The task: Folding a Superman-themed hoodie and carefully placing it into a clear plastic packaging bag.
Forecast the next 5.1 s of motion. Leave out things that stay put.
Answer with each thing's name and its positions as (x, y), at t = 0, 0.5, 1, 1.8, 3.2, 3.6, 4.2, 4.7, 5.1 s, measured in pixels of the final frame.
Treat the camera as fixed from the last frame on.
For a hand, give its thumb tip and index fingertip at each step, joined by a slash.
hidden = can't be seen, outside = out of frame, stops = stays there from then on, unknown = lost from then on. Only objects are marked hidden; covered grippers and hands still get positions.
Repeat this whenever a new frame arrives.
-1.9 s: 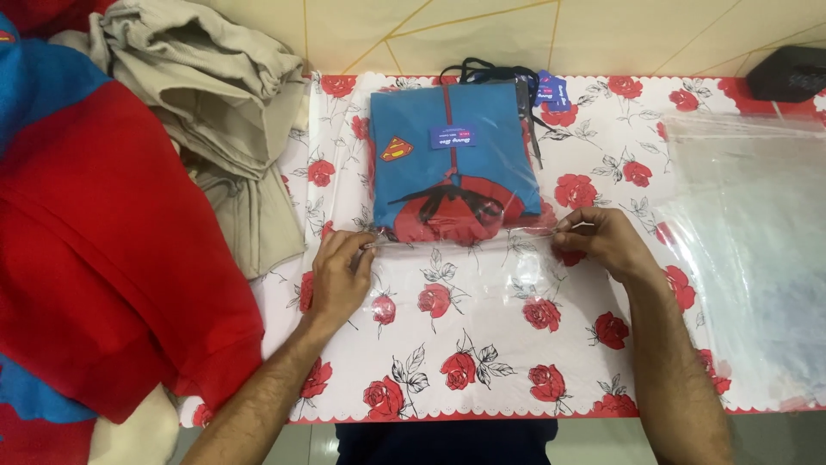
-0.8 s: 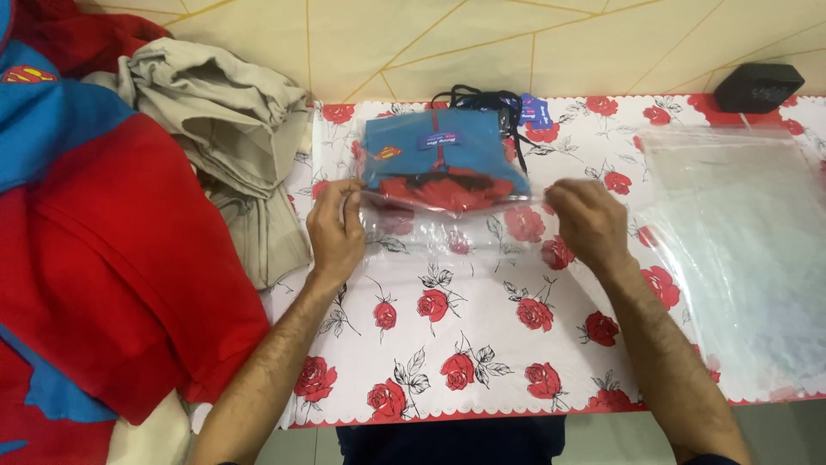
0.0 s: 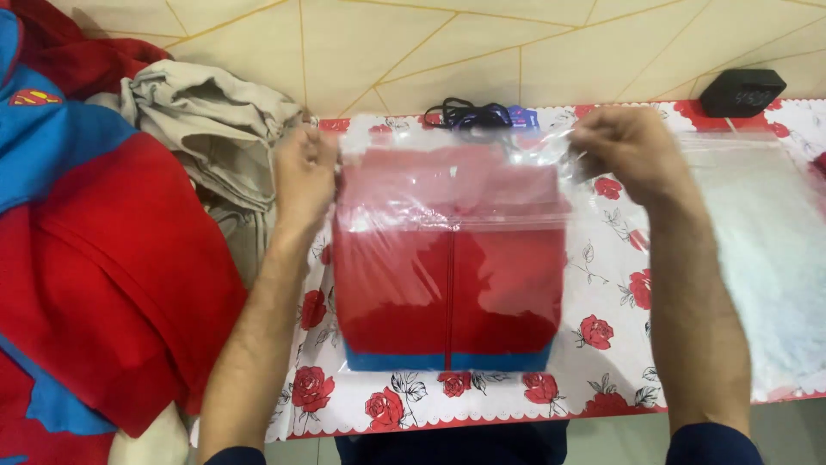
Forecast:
left hand: (330, 134)/(335, 146) (349, 167)/(353, 171) (358, 158)/(346, 150) (427, 188)/(413, 170) (430, 206)/(415, 185) (431, 207)/(416, 186) (432, 207)/(416, 185) (431, 207)/(416, 187) (441, 173)/(426, 152)
right hand: (570, 136)/(570, 143) (509, 151)/(510, 151) (508, 151)/(506, 143) (445, 187)/(448, 170) (449, 193)/(450, 175) stops

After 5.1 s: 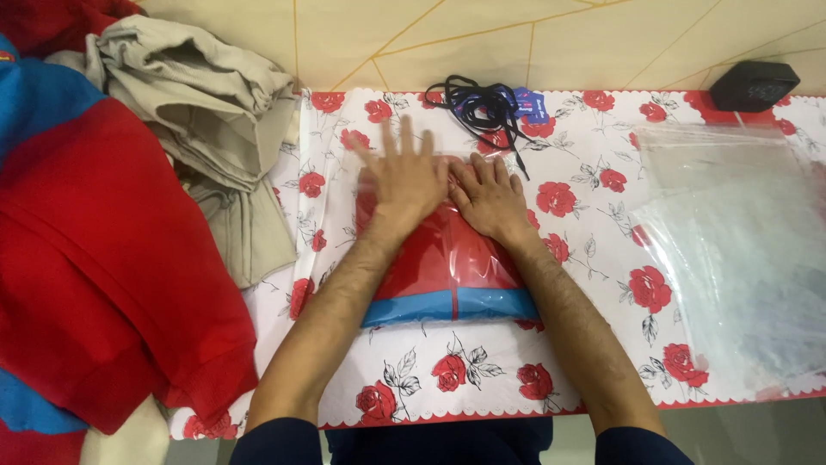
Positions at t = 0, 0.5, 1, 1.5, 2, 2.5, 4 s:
left hand: (444, 158)/(427, 134) (438, 184)/(426, 157) (432, 186)/(408, 164) (434, 188)/(418, 165) (428, 184)/(419, 164) stops
right hand: (449, 185)/(451, 164) (451, 183)/(451, 164) (451, 184)/(451, 162) (436, 172)/(441, 160) stops

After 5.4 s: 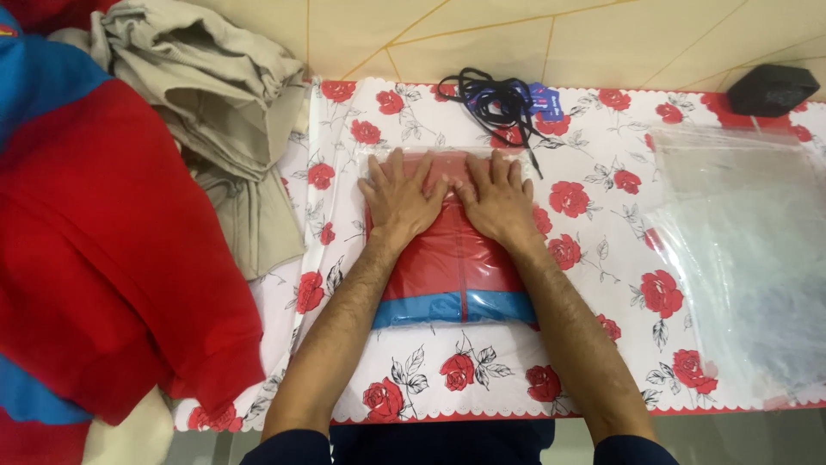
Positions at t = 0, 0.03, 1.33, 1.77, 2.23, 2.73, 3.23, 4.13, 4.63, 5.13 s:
blue and red Superman hoodie in a clear plastic bag: (454, 236) (454, 235) (449, 235) (449, 235) (450, 235) (452, 225) (496, 183) (468, 214) stops
left hand: (446, 179)/(429, 156) (446, 179)/(429, 154) (378, 182)/(376, 183) (378, 177)/(376, 179) (382, 169)/(380, 176) (397, 150)/(384, 142) (426, 114)/(442, 87) (383, 155)/(385, 155) (384, 137)/(384, 144) (384, 136)/(384, 144)
right hand: (456, 180)/(468, 160) (455, 179)/(468, 160) (457, 181)/(469, 160) (458, 180)/(468, 159) (460, 184)/(470, 157) (400, 161)/(416, 151) (507, 96)/(498, 62) (536, 150)/(539, 150) (534, 138)/(539, 141) (535, 137)/(535, 146)

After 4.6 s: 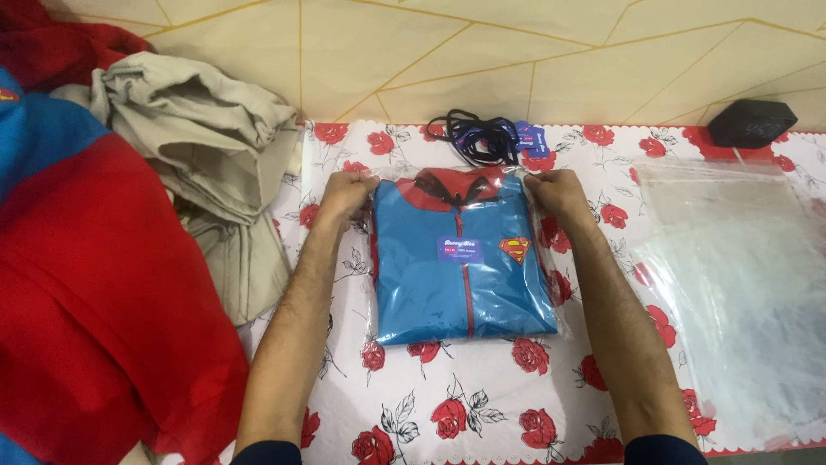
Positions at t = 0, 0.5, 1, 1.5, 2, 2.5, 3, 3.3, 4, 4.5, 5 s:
left hand: (375, 180)/(376, 186) (375, 179)/(376, 186) (366, 172)/(370, 178) (367, 167)/(371, 174) (371, 183)/(378, 187) (363, 194)/(370, 195) (370, 199)/(372, 203) stops
right hand: (523, 179)/(528, 181) (524, 178)/(524, 186) (522, 172)/(524, 177) (521, 167)/(528, 172) (524, 180)/(525, 183) (532, 192)/(530, 199) (529, 195)/(529, 206) (528, 198)/(528, 207) (532, 188)/(528, 198) stops

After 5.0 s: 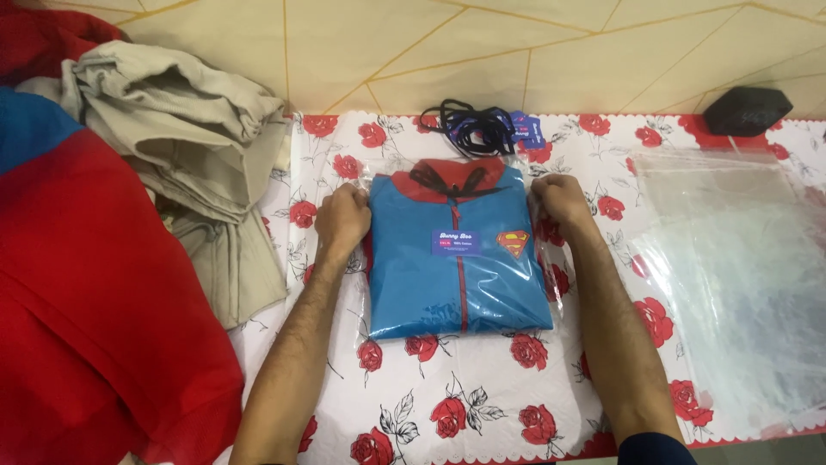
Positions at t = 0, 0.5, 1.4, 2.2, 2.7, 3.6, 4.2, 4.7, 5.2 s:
left hand: (361, 193)/(361, 200) (363, 205)/(367, 208) (371, 240)/(369, 256) (365, 295)/(367, 303) (366, 328)/(363, 314) (455, 269)/(448, 227) (451, 243)/(446, 211) (447, 202)/(439, 174) (446, 203)/(437, 181)
right hand: (534, 182)/(530, 190) (531, 191)/(535, 186) (539, 225)/(547, 215) (549, 271)/(553, 253) (557, 308)/(558, 284) (455, 278)/(462, 237) (465, 242)/(472, 217) (452, 202)/(455, 176) (453, 201)/(453, 181)

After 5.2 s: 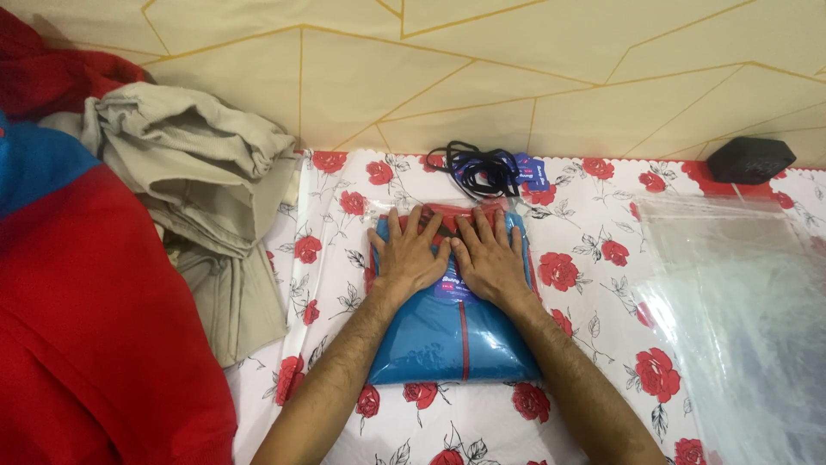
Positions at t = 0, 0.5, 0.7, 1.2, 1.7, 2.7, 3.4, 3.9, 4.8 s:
blue and red Superman hoodie in a clear plastic bag: (453, 292) (458, 290) (458, 289) (457, 287) (457, 286) (456, 285) (457, 285) (465, 297) (666, 248)
left hand: (447, 241)/(440, 218) (442, 214)/(426, 194) (438, 215)/(422, 198) (389, 204)/(373, 179) (372, 194)/(378, 190) (374, 219)/(375, 208) (369, 226)/(369, 221) (420, 301)/(400, 240) (607, 221)/(610, 181)
right hand: (455, 239)/(456, 218) (463, 216)/(474, 198) (465, 216)/(473, 201) (524, 198)/(545, 183) (527, 189)/(530, 193) (531, 218)/(539, 208) (534, 235)/(531, 229) (540, 256)/(526, 241) (731, 221)/(718, 185)

